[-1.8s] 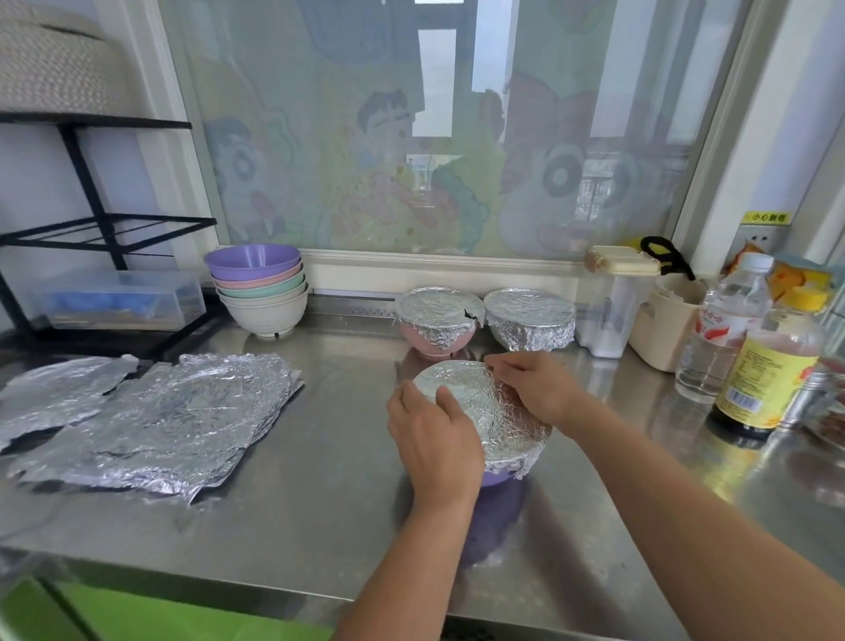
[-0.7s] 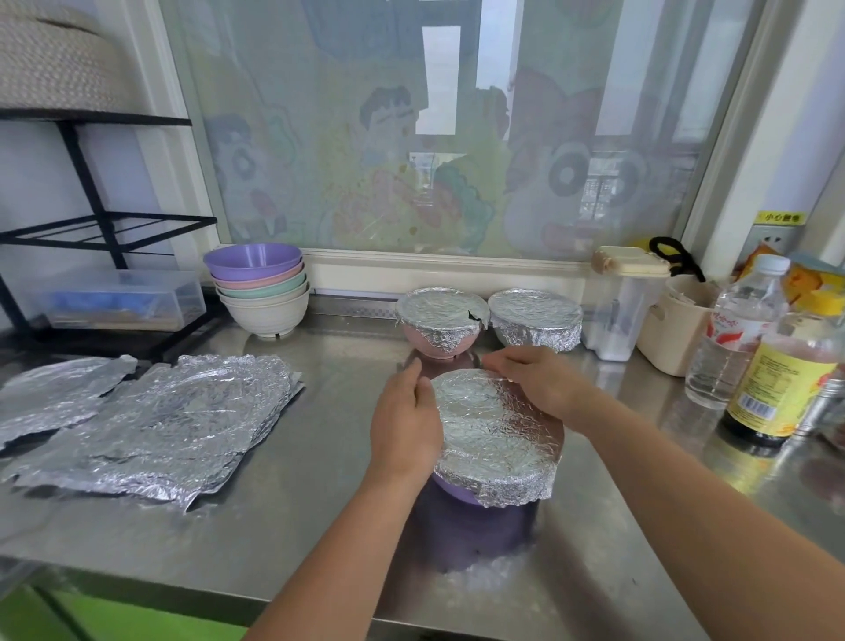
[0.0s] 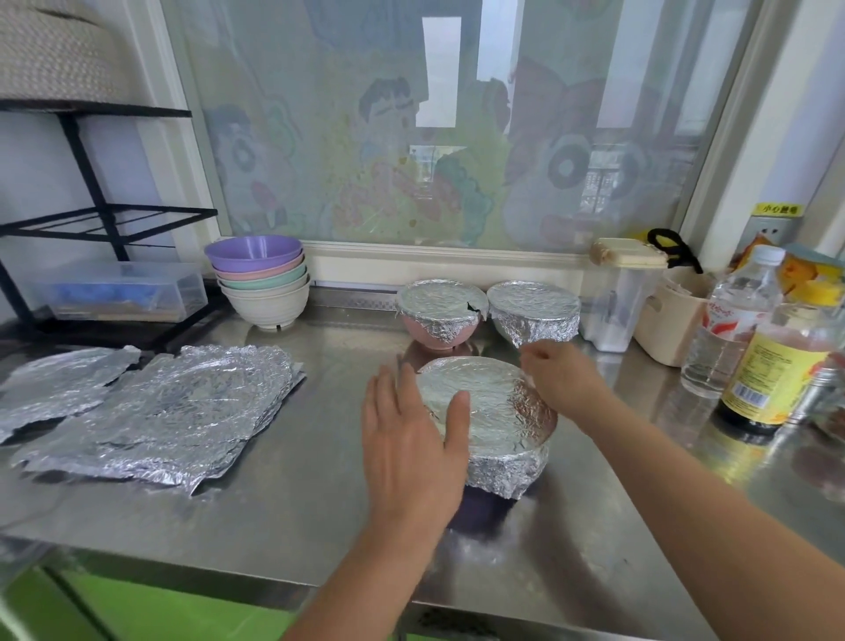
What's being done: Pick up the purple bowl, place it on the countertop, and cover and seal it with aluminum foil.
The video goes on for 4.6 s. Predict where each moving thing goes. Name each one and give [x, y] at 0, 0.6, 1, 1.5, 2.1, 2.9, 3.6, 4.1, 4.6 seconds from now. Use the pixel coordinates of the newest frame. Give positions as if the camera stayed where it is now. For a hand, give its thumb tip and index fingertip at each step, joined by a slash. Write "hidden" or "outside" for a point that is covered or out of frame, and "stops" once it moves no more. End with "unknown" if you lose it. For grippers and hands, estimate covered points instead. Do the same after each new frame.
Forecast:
aluminum foil sheet: [481, 410] [475, 408] [474, 409] [467, 410] [463, 406] [466, 406] [475, 402] stops
left hand: [464, 391]/[409, 362] [416, 376]/[396, 356] [423, 387]/[407, 368] [409, 385]/[403, 369] [400, 383]/[397, 367] [384, 383]/[395, 377] [399, 364]/[411, 371] [478, 445]/[473, 440] [469, 446]/[463, 440]
right hand: [527, 358]/[518, 363] [529, 357]/[523, 377] [493, 360]/[485, 371] [484, 367]/[477, 364] [507, 365]/[495, 366] [552, 352]/[525, 353] [548, 382]/[540, 365] [503, 447]/[496, 435] [500, 446]/[495, 435]

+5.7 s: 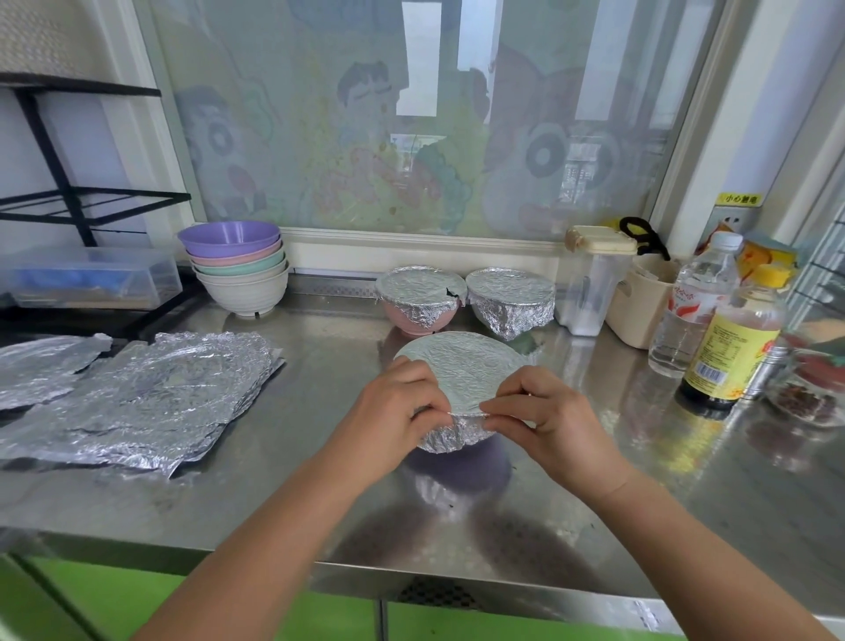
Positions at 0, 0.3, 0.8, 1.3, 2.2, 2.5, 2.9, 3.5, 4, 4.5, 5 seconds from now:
purple plastic bowl: [461, 410] [462, 408] [464, 406] [466, 408] [469, 406] [473, 405] stops
left hand: [456, 416]/[445, 414] [473, 421]/[468, 416] [467, 421]/[464, 410] [454, 414]/[448, 408] [456, 407]/[450, 408] [482, 412]/[472, 412] [478, 417]/[467, 406] [488, 423]/[471, 408] [479, 413]/[463, 405] [482, 412]/[467, 405] [474, 401]/[462, 402]
right hand: [482, 418]/[481, 407] [482, 412]/[484, 411] [485, 412]/[480, 408] [485, 409]/[486, 407] [497, 408]/[490, 405] [489, 403]/[489, 410] [503, 398]/[500, 403] [494, 401]/[496, 405] [501, 401]/[501, 402] stops

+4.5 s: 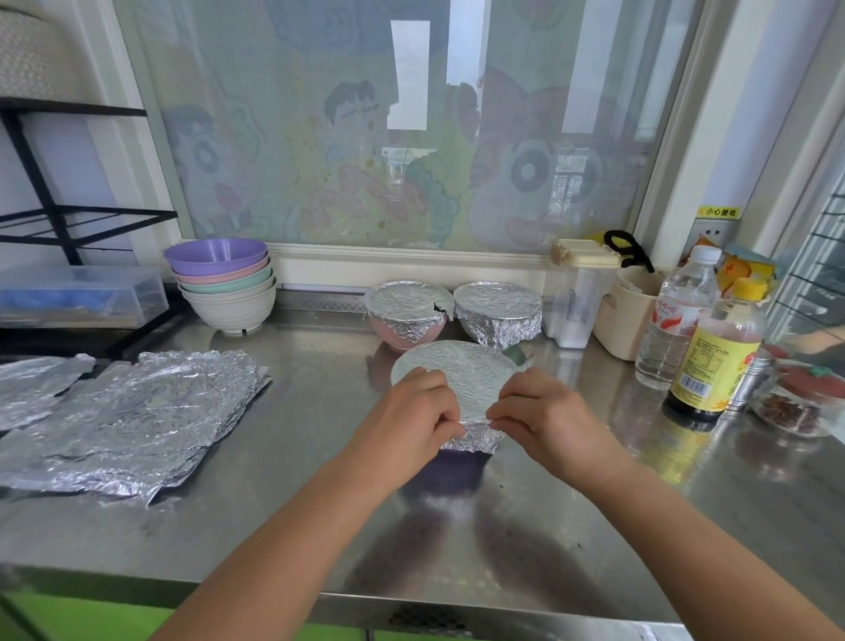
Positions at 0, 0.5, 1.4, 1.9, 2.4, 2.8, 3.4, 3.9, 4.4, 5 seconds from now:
purple plastic bowl: [459, 419] [458, 417] [458, 417] [455, 415] [450, 413] [446, 413] stops
aluminum foil sheet: [457, 381] [455, 380] [456, 378] [452, 376] [446, 375] stops
left hand: [466, 431]/[451, 424] [458, 420]/[446, 421] [455, 426]/[447, 421] [463, 432]/[453, 419] [454, 424]/[444, 415] [442, 419]/[433, 414] [446, 419]/[434, 412] [438, 423]/[424, 415] [439, 420]/[426, 416] [429, 425]/[421, 415]
right hand: [491, 418]/[491, 419] [486, 422]/[486, 416] [474, 420]/[473, 420] [472, 410]/[477, 419] [475, 403]/[479, 413] [484, 407]/[484, 408] [484, 408]/[486, 409] [479, 409]/[479, 409] [467, 412]/[470, 412] [476, 408]/[476, 410]

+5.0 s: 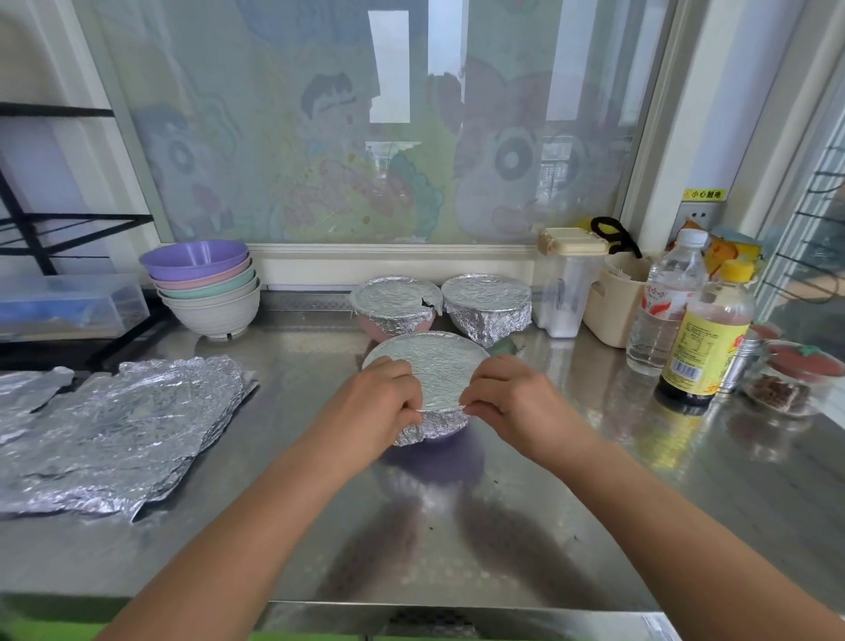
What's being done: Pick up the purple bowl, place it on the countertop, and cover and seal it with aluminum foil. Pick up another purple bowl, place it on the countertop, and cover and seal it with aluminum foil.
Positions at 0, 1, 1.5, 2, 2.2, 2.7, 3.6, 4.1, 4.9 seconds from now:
purple plastic bowl: [432, 410] [431, 411] [433, 410] [422, 405] [363, 397] [296, 340] [305, 318] stops
aluminum foil sheet: [429, 371] [428, 369] [431, 372] [419, 372] [358, 365] [293, 316] [299, 294] [308, 294] [308, 294]
purple plastic bowl with food pieces: [195, 260] [195, 260] [195, 260] [195, 260] [195, 260] [195, 260] [195, 260] [191, 260] [245, 281]
left hand: [420, 424]/[411, 414] [435, 417]/[424, 415] [425, 419]/[414, 378] [400, 425]/[380, 357] [324, 421]/[313, 353] [221, 276]/[267, 295] [210, 291]/[220, 298] [115, 319]/[123, 315] [113, 257]/[144, 264]
right hand: [467, 404]/[467, 406] [448, 408]/[451, 415] [459, 409]/[463, 361] [455, 417]/[452, 354] [382, 411]/[389, 345] [285, 343]/[311, 308] [276, 300]/[304, 278] [176, 272]/[192, 274] [268, 293]/[262, 284]

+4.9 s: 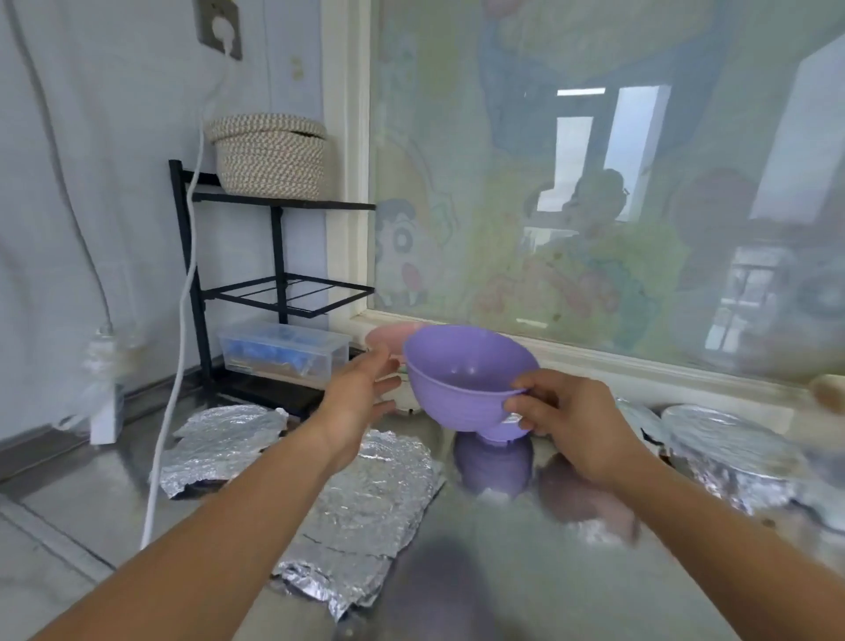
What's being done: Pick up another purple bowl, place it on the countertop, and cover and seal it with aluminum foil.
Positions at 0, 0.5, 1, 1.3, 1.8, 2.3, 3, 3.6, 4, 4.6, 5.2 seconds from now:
purple plastic bowl with food pieces: [470, 378] [717, 631] outside [700, 633] outside outside stops
aluminum foil sheet with small tear: [359, 496] [359, 496] [359, 496] [359, 496] [359, 496] [359, 496] [342, 490] [327, 479] [403, 485] [705, 582] [707, 604]
left hand: [385, 345]/[399, 351] [645, 597]/[628, 552] outside/[690, 607] outside/[644, 580] [511, 581]/[512, 529] [332, 541]/[338, 499] [293, 520]/[299, 487] [256, 460]/[260, 467] [339, 504]/[342, 483] [608, 545]/[608, 592] [592, 543]/[592, 561]
right hand: [512, 407]/[513, 399] outside outside outside outside [431, 526]/[432, 496] [341, 556]/[353, 525] [368, 522]/[365, 525] [467, 479]/[496, 469] [835, 557]/outside outside

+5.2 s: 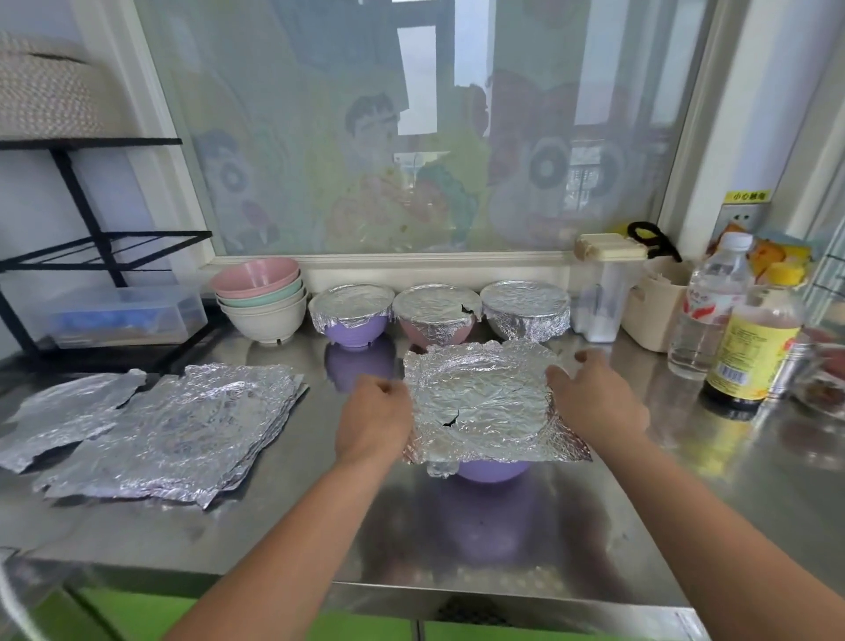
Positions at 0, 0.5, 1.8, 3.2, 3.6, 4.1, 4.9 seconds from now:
left hand: [396, 383]/[399, 396] [522, 426]/[472, 357] [493, 369]/[474, 346] [487, 490]/[448, 355] [526, 441]/[424, 376] [475, 398]/[410, 362] [456, 378]/[431, 367]
right hand: [554, 365]/[574, 361] [492, 379]/[497, 353] [509, 413]/[518, 343] [527, 487]/[525, 386] [552, 335]/[540, 337] [539, 351]/[535, 360] [524, 358]/[520, 368]

